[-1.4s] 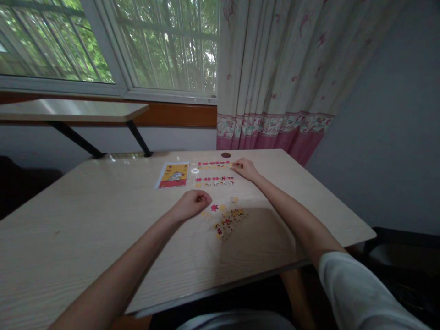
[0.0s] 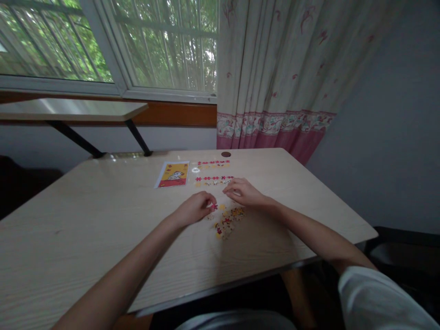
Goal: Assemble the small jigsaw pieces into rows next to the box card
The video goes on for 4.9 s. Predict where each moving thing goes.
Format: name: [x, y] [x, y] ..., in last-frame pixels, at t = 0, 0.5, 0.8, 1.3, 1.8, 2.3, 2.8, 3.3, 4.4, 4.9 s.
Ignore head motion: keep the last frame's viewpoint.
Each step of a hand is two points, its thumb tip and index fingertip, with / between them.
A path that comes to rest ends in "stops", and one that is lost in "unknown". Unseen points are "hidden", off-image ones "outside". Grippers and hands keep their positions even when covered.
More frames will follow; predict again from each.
red jigsaw piece: [214, 206] [216, 194] [217, 195] [219, 196] [237, 174] [236, 168] [234, 161] stops
red jigsaw piece with dark markings: [208, 217] [208, 217] [208, 217] [208, 217] [208, 217] [208, 217] [205, 213] [206, 212] [219, 195] [219, 195]
left hand: [213, 209]/[215, 207] [217, 194]/[215, 191] [218, 194]/[213, 195] [218, 195]/[215, 194] [205, 224]/[210, 211] [208, 222]/[211, 217] [207, 222]/[210, 217] [209, 219]/[211, 217] [218, 195]/[220, 196] [217, 196]/[216, 198]
right hand: [228, 195]/[224, 194] [224, 197]/[222, 195] [221, 198]/[222, 196] [223, 196]/[223, 195] [241, 176]/[240, 175] [239, 168]/[238, 168] [236, 161]/[237, 161] [239, 161]/[237, 159] [225, 195]/[225, 196] [225, 194]/[226, 194]

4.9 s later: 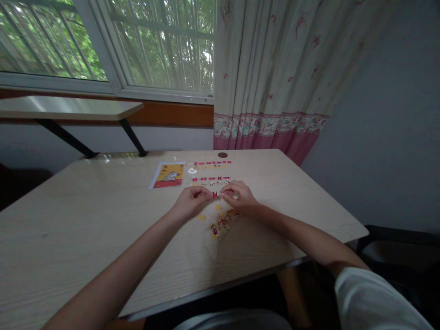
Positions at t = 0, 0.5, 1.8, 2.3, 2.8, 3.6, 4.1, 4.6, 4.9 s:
red jigsaw piece with dark markings: [215, 195] [216, 196] [235, 177] stops
yellow jigsaw piece: [202, 217] [202, 217] [202, 217] [202, 217] [202, 218] [200, 214] [212, 203] stops
left hand: [213, 196]/[212, 199] [213, 197]/[212, 199] [204, 209]/[199, 212] [202, 213]/[200, 214] [199, 220]/[197, 217] [198, 217]/[198, 216] [213, 205]/[212, 204] stops
right hand: [221, 195]/[222, 195] [221, 197]/[221, 196] [239, 177]/[238, 177] [239, 177]/[238, 174] [236, 179]/[233, 178] [233, 183]/[230, 182] [218, 205]/[218, 203] stops

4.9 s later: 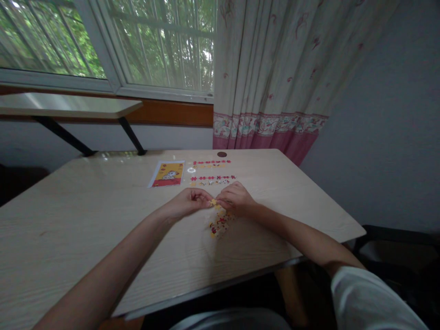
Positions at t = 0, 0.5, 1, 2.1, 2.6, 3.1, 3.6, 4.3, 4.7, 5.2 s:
yellow jigsaw piece: [214, 202] [232, 176] [236, 167] [231, 166] stops
red jigsaw piece: hidden hidden hidden hidden hidden hidden [212, 196] [214, 196] [238, 170] [238, 170]
left hand: [212, 205]/[212, 202] [205, 227]/[206, 217] [206, 227]/[205, 218] [206, 222]/[207, 215] [209, 210]/[210, 213] unknown
right hand: [218, 201]/[218, 201] [237, 178]/[236, 177] [240, 168]/[239, 168] [232, 167]/[230, 167] [231, 166]/[230, 166] [218, 188]/[215, 186] [214, 201]/[214, 194] [217, 199]/[216, 193] [239, 174]/[239, 169] [240, 173]/[240, 168]

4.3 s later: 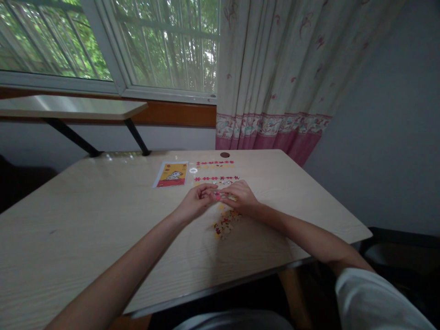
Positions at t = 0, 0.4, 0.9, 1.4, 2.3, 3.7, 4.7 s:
red jigsaw piece: [218, 196] [242, 170] [242, 170] [240, 161] stops
left hand: [217, 198]/[218, 188] [214, 204]/[217, 202] [213, 206]/[219, 205] [214, 207]/[221, 206] [214, 206]/[220, 204] [217, 201]/[220, 201] [217, 201]/[218, 204]
right hand: [221, 200]/[219, 193] [242, 175]/[242, 169] [243, 174]/[243, 169] [240, 163]/[241, 162] [236, 167]/[236, 166] [236, 184]/[235, 182] [230, 197]/[229, 197]

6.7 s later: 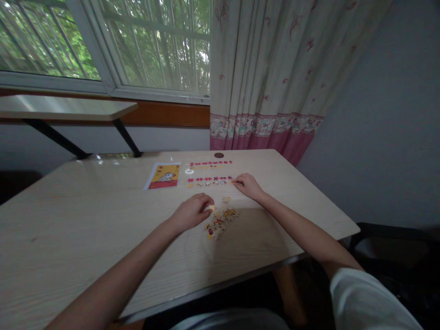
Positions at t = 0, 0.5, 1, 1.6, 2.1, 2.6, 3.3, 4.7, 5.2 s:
yellow jigsaw piece: [212, 208] [209, 197] [213, 195] [225, 182] [230, 181] [233, 170] [230, 166] stops
white patterned jigsaw piece: hidden hidden hidden hidden hidden hidden hidden [216, 197] [227, 184]
left hand: [210, 210]/[213, 208] [213, 200]/[211, 199] [212, 196]/[210, 194] [211, 199]/[211, 199] [210, 206]/[214, 207] [211, 206]/[215, 208] [211, 206]/[214, 208] [214, 200]/[214, 203] [214, 200]/[214, 202]
right hand: [234, 184]/[232, 184] [226, 191]/[224, 190] [217, 199]/[217, 194] [230, 185]/[230, 184] [235, 181]/[234, 181] [237, 168]/[235, 168] [230, 166]/[229, 166] [218, 198]/[217, 197] [230, 185]/[229, 184]

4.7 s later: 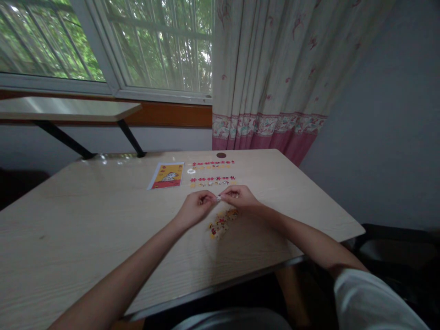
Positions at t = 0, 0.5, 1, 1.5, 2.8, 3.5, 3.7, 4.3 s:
white patterned jigsaw piece: [219, 197] [229, 184] [240, 178] [243, 181] [243, 181] [243, 181] [243, 181] hidden
left hand: [217, 200]/[217, 203] [216, 199]/[217, 202] [215, 203]/[216, 206] [219, 208]/[225, 205] [207, 199]/[212, 198] [216, 202]/[215, 201] [213, 199]/[215, 200] [208, 211]/[200, 208]
right hand: [221, 198]/[220, 197] [233, 185]/[231, 184] [244, 176]/[243, 176] [247, 181]/[246, 181] [221, 209]/[217, 201] [221, 203]/[218, 202] [223, 198]/[220, 198] [230, 192]/[227, 193]

